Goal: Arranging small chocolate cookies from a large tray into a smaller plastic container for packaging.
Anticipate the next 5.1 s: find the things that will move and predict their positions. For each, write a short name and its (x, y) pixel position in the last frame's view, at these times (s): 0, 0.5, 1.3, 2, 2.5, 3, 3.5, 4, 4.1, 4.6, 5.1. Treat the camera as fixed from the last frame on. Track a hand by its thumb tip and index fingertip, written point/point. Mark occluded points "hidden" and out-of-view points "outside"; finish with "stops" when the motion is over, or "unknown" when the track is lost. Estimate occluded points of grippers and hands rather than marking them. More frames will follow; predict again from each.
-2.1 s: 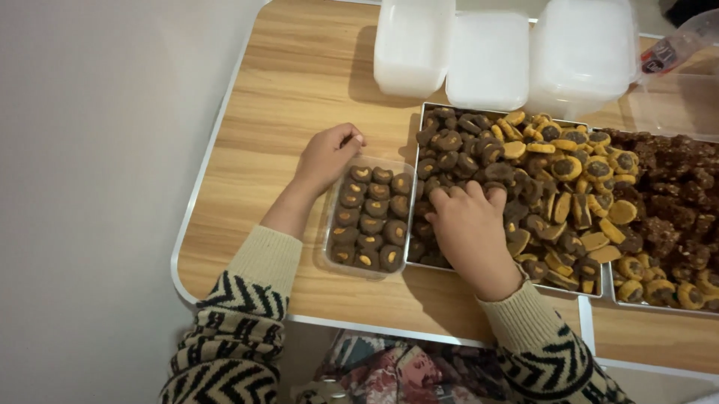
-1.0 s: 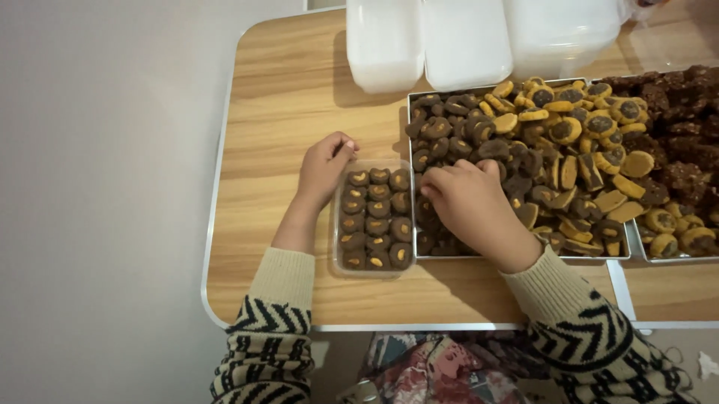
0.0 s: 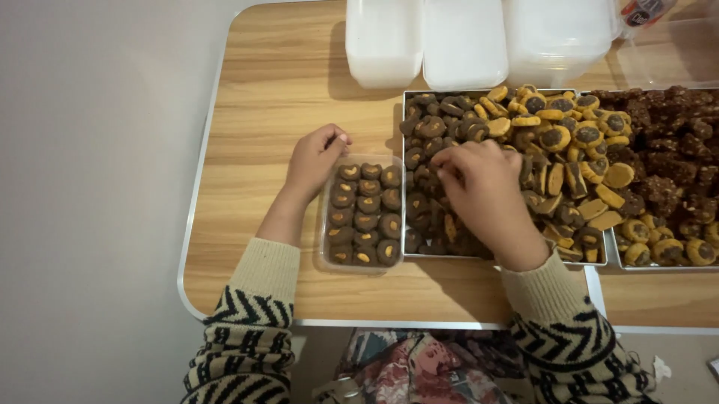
round chocolate cookie with nut: hidden hidden hidden hidden (480, 165) (420, 178) (374, 141) (350, 175) stops
right hand: (442, 176)/(436, 167) (483, 143)/(475, 133) (497, 172)/(495, 168) (487, 187)/(489, 175) (473, 176)/(465, 152) (425, 191)/(413, 159) (376, 153)/(378, 124) (356, 181)/(355, 166) (354, 182)/(354, 170) (354, 191)/(353, 177) (348, 190)/(353, 182)

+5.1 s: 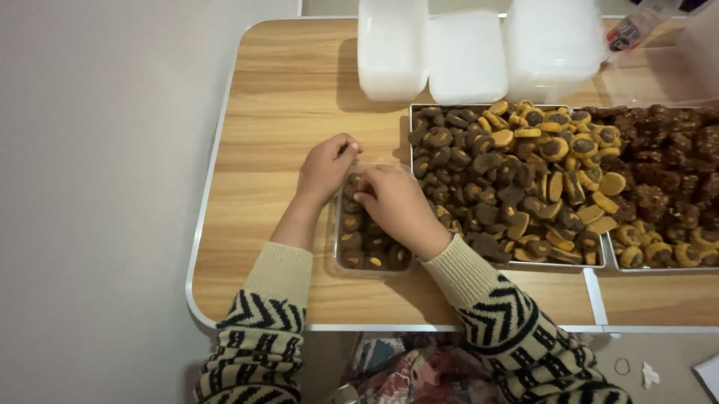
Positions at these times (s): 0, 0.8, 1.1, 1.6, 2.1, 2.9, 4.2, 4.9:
right hand: (357, 199)/(361, 192) (352, 202)/(351, 193) (356, 200)/(350, 192) (357, 199)/(353, 198) (402, 171)/(394, 167) (499, 168)/(494, 152) (485, 158)/(481, 147) (502, 161)/(497, 146)

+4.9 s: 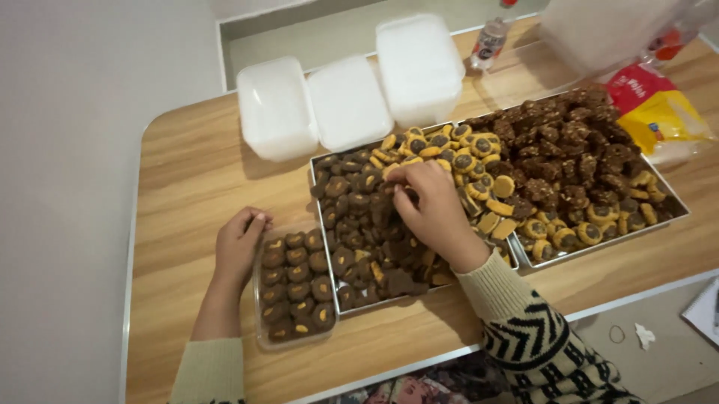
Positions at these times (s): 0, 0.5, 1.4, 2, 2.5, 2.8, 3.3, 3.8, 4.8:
round chocolate cookie with nut: hidden hidden hidden hidden hidden hidden hidden (394, 185) (308, 235)
left hand: (261, 216)/(271, 219) (256, 219)/(266, 223) (246, 218)/(255, 223) (252, 216)/(262, 223) (260, 215)/(269, 219) (263, 215)/(271, 218) (264, 213)/(271, 214) (265, 215)/(272, 221) (269, 217)/(274, 217)
right hand: (395, 193)/(386, 181) (418, 177)/(405, 171) (392, 201)/(381, 197) (387, 205)/(375, 203) (385, 211)/(373, 202) (393, 201)/(383, 187) (398, 192)/(386, 184) (402, 180)/(394, 173) (308, 242)/(292, 218)

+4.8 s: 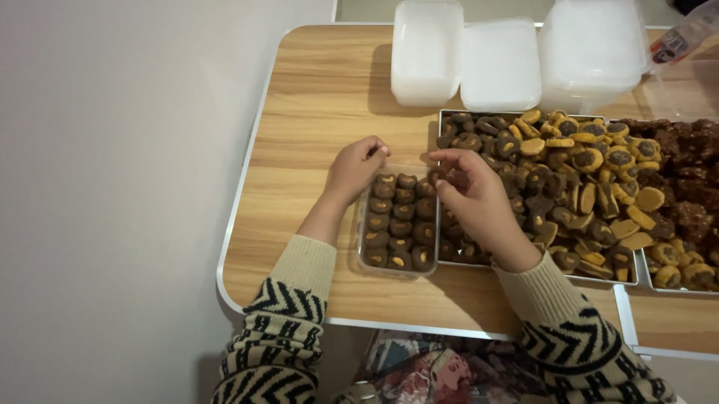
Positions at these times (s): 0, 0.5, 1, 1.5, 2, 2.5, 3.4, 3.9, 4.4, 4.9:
round chocolate cookie with nut: (437, 177) (387, 173) (384, 169) (385, 168) (383, 168) (385, 168) (384, 175) stops
left hand: (387, 153)/(388, 155) (381, 141)/(386, 155) (380, 135)/(388, 148) (375, 134)/(385, 148) (379, 135)/(385, 141) (382, 140)/(382, 159) (370, 133)/(387, 150) stops
right hand: (435, 185)/(428, 156) (397, 176)/(397, 167) (396, 170)/(391, 163) (393, 176)/(386, 167) (394, 174)/(389, 168) (389, 171)/(386, 167) (396, 176)/(391, 177) (400, 194)/(395, 178) (397, 197)/(390, 178) (398, 248)/(384, 241)

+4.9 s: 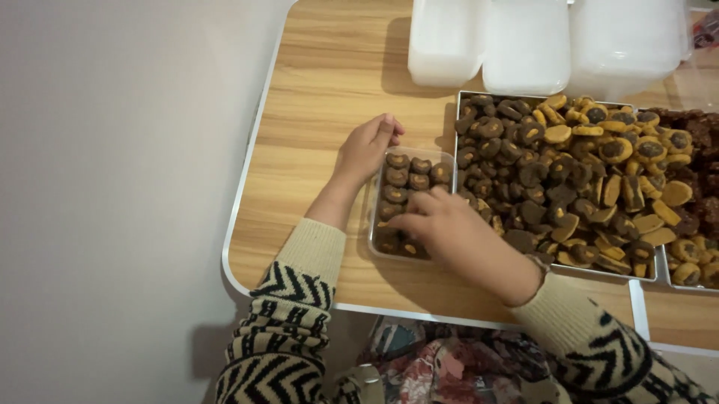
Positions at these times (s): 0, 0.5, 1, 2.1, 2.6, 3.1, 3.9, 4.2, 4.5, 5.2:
round chocolate cookie with nut: hidden hidden hidden hidden hidden (467, 210) (430, 202) (413, 216) (411, 222) (410, 226)
left hand: (388, 116)/(401, 135) (387, 117)/(398, 136) (385, 118)/(396, 135) (387, 118)/(398, 134) (389, 119)/(399, 133) (394, 121)/(400, 135) (400, 122)/(403, 136) (402, 125)/(402, 137) stops
right hand: (412, 234)/(398, 227) (410, 242)/(398, 235) (398, 247)/(396, 238) (461, 220)/(459, 197) (461, 219)/(462, 200) (468, 220)/(462, 205) (431, 215)/(424, 190) (417, 226)/(413, 213) (418, 226)/(416, 220) (416, 234)/(416, 224)

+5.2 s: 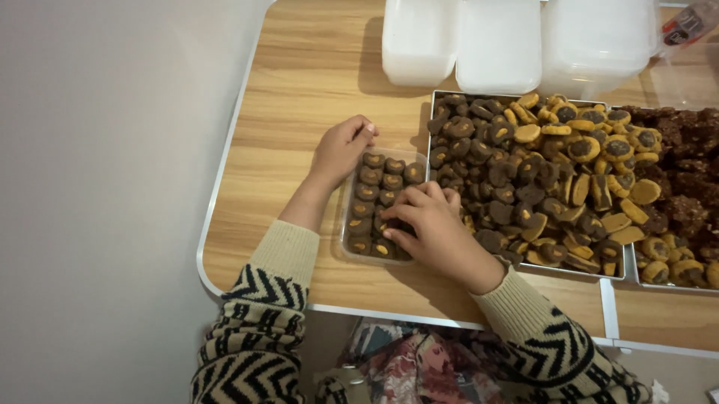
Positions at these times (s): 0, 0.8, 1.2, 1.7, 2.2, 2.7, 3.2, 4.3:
round chocolate cookie with nut: hidden hidden hidden hidden (524, 169) (525, 156) (503, 158) (385, 209)
right hand: (387, 234)/(387, 224) (501, 158)/(499, 148) (552, 143)/(549, 144) (520, 169)/(530, 151) (514, 181)/(518, 159) (525, 161)/(532, 147) (491, 169)/(514, 144) (388, 212)/(382, 208)

